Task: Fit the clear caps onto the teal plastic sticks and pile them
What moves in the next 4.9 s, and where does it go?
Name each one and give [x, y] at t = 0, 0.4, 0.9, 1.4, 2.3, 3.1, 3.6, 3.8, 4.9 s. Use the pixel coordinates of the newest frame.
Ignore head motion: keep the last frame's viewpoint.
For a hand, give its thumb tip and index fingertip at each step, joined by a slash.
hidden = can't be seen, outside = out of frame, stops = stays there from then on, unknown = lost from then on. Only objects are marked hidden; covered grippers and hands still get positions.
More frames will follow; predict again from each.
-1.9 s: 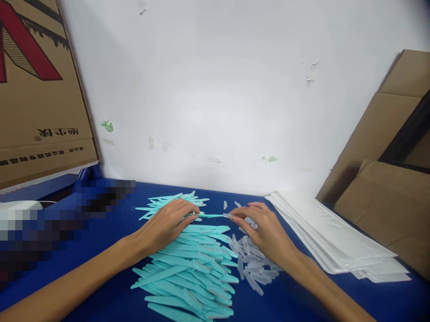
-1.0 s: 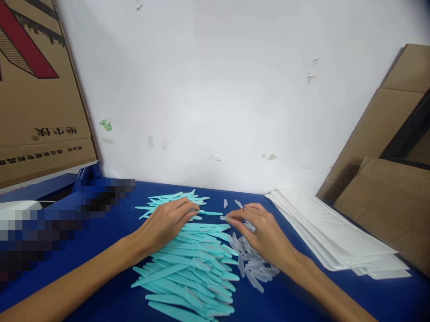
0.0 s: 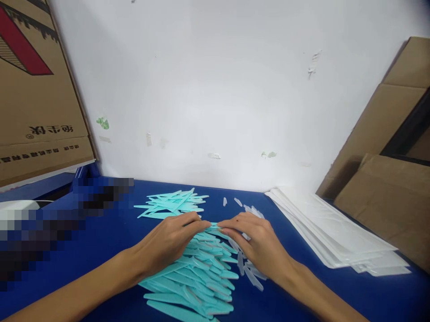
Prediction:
teal plastic stick: [210, 224] [204, 208] hidden hidden hidden hidden hidden hidden hidden
clear plastic cap: [219, 225] [219, 209] hidden hidden hidden hidden hidden hidden hidden
teal plastic stick: hidden hidden [203, 225] [200, 225] [207, 220] [185, 197] hidden hidden hidden
clear plastic cap: hidden hidden hidden [243, 222] [222, 220] [191, 195] hidden hidden hidden
teal plastic stick: hidden hidden hidden hidden hidden [203, 224] [204, 224] [203, 224] [202, 214]
clear plastic cap: hidden hidden hidden hidden hidden hidden hidden [226, 228] [230, 216]
left hand: [190, 226]/[212, 226] [182, 210]/[204, 205] [194, 220]/[197, 221] [195, 227]/[197, 230] [196, 222]/[208, 217] [180, 203]/[193, 196] [197, 229]/[204, 225] [195, 229]/[200, 230] [191, 214]/[193, 215]
right hand: [223, 229]/[216, 228] [230, 218]/[221, 211] [241, 217]/[241, 220] [241, 224]/[241, 227] [229, 225]/[219, 218] [233, 221]/[226, 219] [234, 225]/[221, 226] [230, 229]/[223, 233] [235, 221]/[229, 218]

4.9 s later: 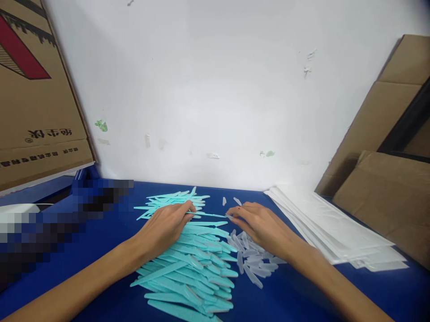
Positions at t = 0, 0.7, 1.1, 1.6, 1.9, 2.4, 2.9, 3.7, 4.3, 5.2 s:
teal plastic stick: [202, 214] [203, 218] [203, 221] [193, 203] [176, 197] hidden hidden hidden hidden hidden
clear plastic cap: [229, 216] [221, 220] [220, 222] [212, 207] hidden hidden hidden hidden hidden hidden
teal plastic stick: hidden hidden hidden hidden [198, 224] [198, 224] [198, 224] [198, 224] [198, 224] [195, 208]
pile of capped teal sticks: [173, 199] [173, 199] [173, 199] [173, 199] [183, 206] [184, 205] [184, 206] [184, 206] [173, 199] [173, 199]
left hand: [190, 214]/[193, 215] [194, 218]/[199, 218] [194, 221]/[202, 218] [187, 204]/[189, 205] [173, 195]/[174, 198] [186, 210]/[183, 201] [176, 205]/[180, 201] [171, 204]/[183, 199] [184, 210]/[192, 211] [186, 206]/[189, 207]
right hand: [234, 220]/[229, 217] [231, 224]/[218, 220] [238, 224]/[219, 221] [228, 220]/[219, 204] [228, 222]/[220, 207] [224, 227]/[218, 207] [225, 226]/[219, 208] [226, 225]/[218, 222] [226, 222]/[222, 227] [233, 214]/[220, 205]

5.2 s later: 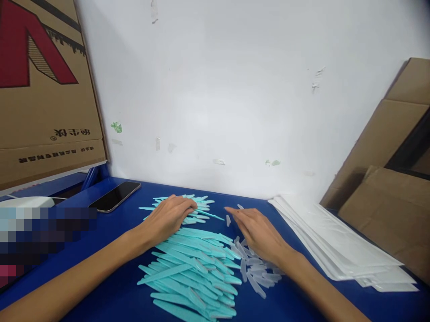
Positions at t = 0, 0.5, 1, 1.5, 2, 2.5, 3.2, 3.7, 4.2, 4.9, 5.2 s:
teal plastic stick: [202, 212] [203, 210] [206, 211] [205, 210] [207, 215] [210, 216] [187, 202] hidden hidden hidden hidden
clear plastic cap: [228, 220] [232, 225] [233, 215] [234, 214] [233, 218] [231, 216] hidden hidden hidden hidden hidden
teal plastic stick: hidden hidden hidden hidden hidden hidden [196, 231] [200, 232] [198, 232] [201, 220] [202, 216]
clear plastic cap: hidden hidden hidden hidden hidden hidden hidden hidden [238, 240] [237, 241] [241, 213]
left hand: [192, 209]/[195, 211] [191, 210]/[199, 209] [192, 209]/[199, 208] [191, 209]/[198, 208] [195, 213]/[201, 212] [197, 216]/[205, 215] [183, 203]/[187, 205] [198, 236]/[202, 236] [198, 233]/[202, 235] [198, 222]/[203, 222] [199, 218]/[206, 215]
right hand: [237, 220]/[225, 210] [235, 224]/[237, 230] [238, 218]/[233, 217] [241, 213]/[237, 215] [240, 212]/[239, 219] [239, 215]/[233, 216] [234, 224]/[229, 227] [238, 231]/[238, 235] [236, 241]/[236, 243] [236, 242]/[237, 246] [247, 215]/[235, 206]

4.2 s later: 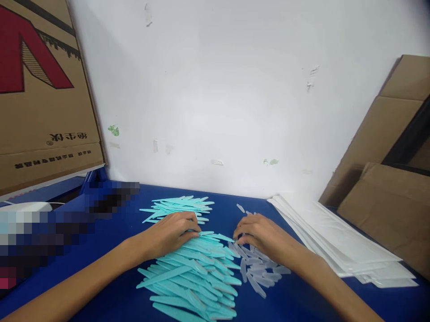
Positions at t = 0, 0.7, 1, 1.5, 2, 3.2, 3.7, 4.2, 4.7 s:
teal plastic stick: [198, 233] [200, 221] [201, 218] [206, 221] [210, 227] hidden hidden hidden hidden
clear plastic cap: [237, 241] [237, 241] [240, 214] [229, 221] [224, 228] hidden hidden hidden hidden
teal plastic stick: hidden hidden hidden hidden hidden [203, 229] [207, 220] stops
clear plastic cap: hidden hidden hidden hidden hidden hidden [244, 239] [243, 240] [238, 221]
left hand: [197, 235]/[202, 236] [197, 224]/[203, 223] [198, 220]/[205, 217] [202, 225]/[210, 219] [205, 229]/[214, 224] [196, 224]/[205, 224] [197, 219]/[200, 220] [197, 217]/[202, 219] [197, 217]/[204, 217]
right hand: [236, 241]/[235, 243] [235, 243]/[237, 246] [246, 216]/[234, 206] [232, 221]/[238, 221] [223, 232]/[229, 235] [235, 232]/[228, 236] [239, 224]/[233, 218] [241, 238]/[244, 240] [243, 221]/[236, 214]

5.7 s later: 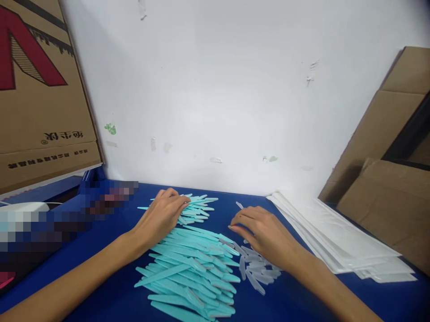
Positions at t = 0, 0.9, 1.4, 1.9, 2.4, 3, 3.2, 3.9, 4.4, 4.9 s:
teal plastic stick: [198, 230] [199, 233] [199, 235] [201, 220] [206, 218] [208, 224] [209, 228] [189, 205] hidden hidden
clear plastic cap: hidden [242, 237] [235, 237] [235, 219] [228, 216] [225, 223] [225, 228] hidden hidden hidden
teal plastic stick: hidden hidden hidden [212, 233] [212, 233] [212, 233] [212, 233] [212, 233] [206, 224] [199, 209]
left hand: [188, 204]/[190, 205] [197, 230]/[200, 232] [197, 231]/[195, 237] [197, 223]/[195, 226] [201, 222]/[203, 219] [205, 227]/[207, 225] [206, 231]/[209, 228] [187, 209]/[192, 208] [199, 227]/[206, 222] [193, 210]/[197, 207]
right hand: [233, 227]/[232, 230] [246, 235]/[246, 240] [239, 235]/[238, 242] [235, 217]/[235, 215] [230, 215]/[238, 215] [223, 226]/[224, 221] [221, 230]/[220, 229] [231, 236]/[230, 238] [241, 227]/[230, 229] [228, 237]/[228, 238]

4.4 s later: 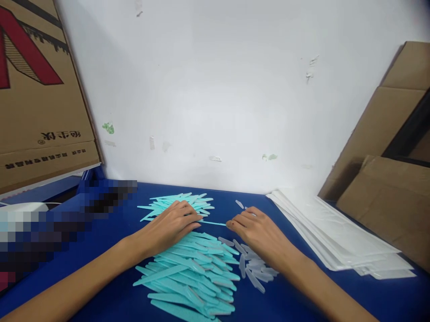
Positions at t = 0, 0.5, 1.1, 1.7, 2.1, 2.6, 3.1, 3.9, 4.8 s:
teal plastic stick: [205, 223] [198, 209] [200, 211] [203, 208] [203, 207] [204, 209] [204, 219] [180, 201] hidden
clear plastic cap: hidden [226, 240] [224, 239] [232, 214] [234, 209] [233, 211] [226, 221] hidden hidden
pile of capped teal sticks: [180, 201] [180, 201] [180, 201] [180, 201] [180, 201] [180, 201] [180, 201] [188, 208] [185, 208]
left hand: [199, 226]/[205, 221] [192, 209]/[197, 207] [193, 212]/[197, 211] [190, 209]/[196, 207] [189, 209]/[196, 207] [191, 211]/[197, 209] [197, 218]/[204, 217] [178, 203]/[178, 203] [174, 226]/[179, 195]
right hand: [241, 225]/[229, 228] [228, 236]/[227, 237] [228, 238]/[229, 241] [238, 219]/[238, 221] [238, 211]/[237, 210] [237, 212]/[235, 212] [232, 223]/[225, 221] [233, 221]/[227, 221] [229, 227]/[224, 230]

